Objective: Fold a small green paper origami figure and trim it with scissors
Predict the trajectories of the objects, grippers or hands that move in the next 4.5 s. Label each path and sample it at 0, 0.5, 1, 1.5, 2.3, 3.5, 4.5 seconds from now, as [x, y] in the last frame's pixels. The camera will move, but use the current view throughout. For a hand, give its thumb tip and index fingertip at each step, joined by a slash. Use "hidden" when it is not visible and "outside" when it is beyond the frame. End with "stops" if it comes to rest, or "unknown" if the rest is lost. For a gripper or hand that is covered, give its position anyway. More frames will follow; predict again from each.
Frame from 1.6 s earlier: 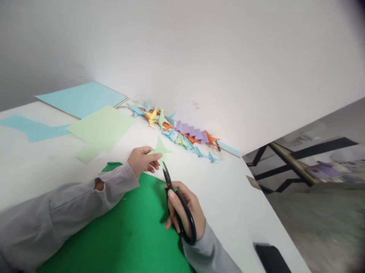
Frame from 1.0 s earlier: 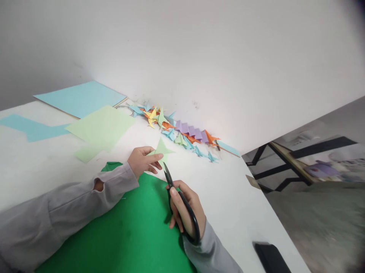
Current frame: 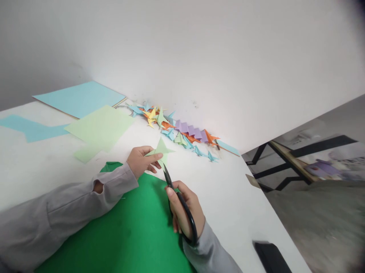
light green origami figure: [162, 151] [157, 146] [160, 148] [171, 166] [178, 182] [174, 172] [178, 180]
black scissors: [177, 201] [191, 179] [194, 172] [204, 178] stops
left hand: [166, 154]/[160, 158] [162, 149]/[157, 151] [164, 152]/[157, 154] [176, 168]/[165, 170] [176, 174]/[173, 171] [174, 173]/[166, 167] [176, 179]/[172, 179]
right hand: [163, 189]/[167, 192] [186, 178]/[192, 170] [193, 177]/[193, 175] [175, 184]/[184, 166] [179, 183]/[180, 184] [177, 184]/[190, 165] [173, 186]/[175, 179]

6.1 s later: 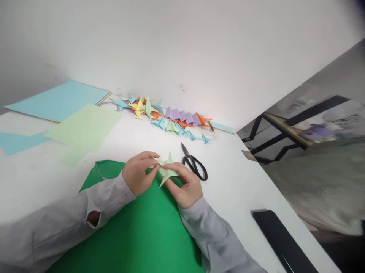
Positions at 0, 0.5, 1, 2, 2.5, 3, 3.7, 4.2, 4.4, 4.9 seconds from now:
left hand: [157, 166]/[162, 167] [156, 167]/[162, 169] [150, 159]/[152, 161] [167, 174]/[170, 160] [167, 168]/[166, 167] [169, 171]/[168, 168] [169, 168]/[166, 167] [170, 170]/[165, 171] [171, 170]/[163, 171] [167, 172]/[159, 173]
right hand: [164, 176]/[161, 167] [165, 178]/[161, 169] [168, 172]/[170, 162] [167, 175]/[169, 166] [167, 175]/[170, 165] [169, 170]/[170, 166] [178, 169]/[170, 169] [169, 173]/[169, 168] [167, 174]/[167, 170] [166, 177]/[166, 174]

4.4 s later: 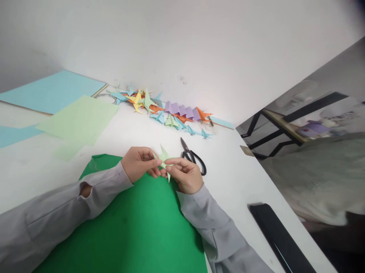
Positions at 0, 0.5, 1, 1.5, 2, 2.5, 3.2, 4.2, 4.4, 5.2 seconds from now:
left hand: [169, 162]/[160, 163] [165, 165]/[156, 166] [163, 165]/[154, 165] [165, 165]/[155, 165] [166, 164]/[155, 163] [166, 164]/[155, 161] [170, 170]/[154, 157] [168, 169]/[159, 157] [171, 172]/[159, 159] [169, 174]/[159, 159]

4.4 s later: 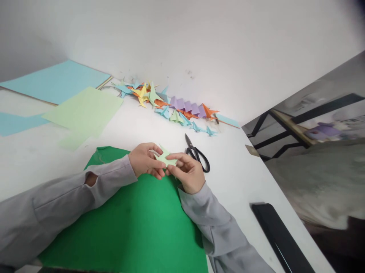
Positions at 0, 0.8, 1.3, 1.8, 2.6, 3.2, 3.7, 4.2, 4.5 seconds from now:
light green origami figure: [165, 159] [166, 160] [168, 158] [169, 155] [170, 154] stops
left hand: [175, 166]/[162, 154] [173, 169]/[163, 154] [167, 164]/[164, 151] [168, 159]/[163, 149] [172, 161]/[166, 154] [167, 165]/[165, 163] [169, 159]/[165, 157] [168, 162]/[166, 158] [169, 162]/[167, 160]
right hand: [167, 166]/[166, 158] [168, 167]/[168, 160] [171, 166]/[171, 157] [171, 162]/[172, 156] [173, 159]/[172, 156] [169, 161]/[170, 156] stops

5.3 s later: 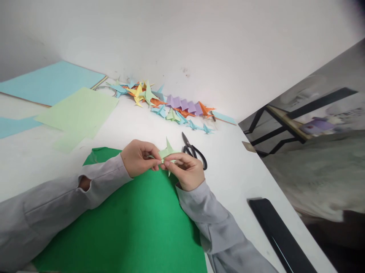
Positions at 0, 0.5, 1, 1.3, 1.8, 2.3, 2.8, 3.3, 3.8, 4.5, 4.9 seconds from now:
left hand: [165, 164]/[161, 164] [168, 161]/[162, 159] [168, 157]/[157, 154] [168, 157]/[157, 154] [169, 156]/[156, 155] [169, 159]/[157, 155] [168, 155]/[156, 153] [166, 156]/[155, 153] [168, 156]/[156, 152] [170, 162]/[161, 147] [169, 164]/[165, 149]

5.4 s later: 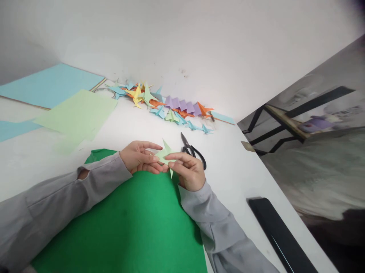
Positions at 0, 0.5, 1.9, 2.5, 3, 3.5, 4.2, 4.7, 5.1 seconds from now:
light green origami figure: [164, 155] [163, 154] [161, 156] [165, 157] [165, 155] [166, 155] [159, 165] [159, 159] [158, 152]
left hand: [162, 160]/[162, 150] [164, 159]/[162, 149] [166, 166]/[161, 152] [163, 164]/[164, 148] [164, 161]/[163, 148] [160, 159]/[164, 148] [160, 138]/[163, 148] [163, 162]/[163, 151] [162, 154]/[157, 146]
right hand: [168, 163]/[167, 158] [168, 162]/[166, 158] [162, 165]/[161, 161] [169, 164]/[169, 158] [164, 162]/[166, 157] [170, 163]/[168, 154] [165, 171]/[163, 170] [173, 158]/[169, 154] [164, 159]/[165, 163]

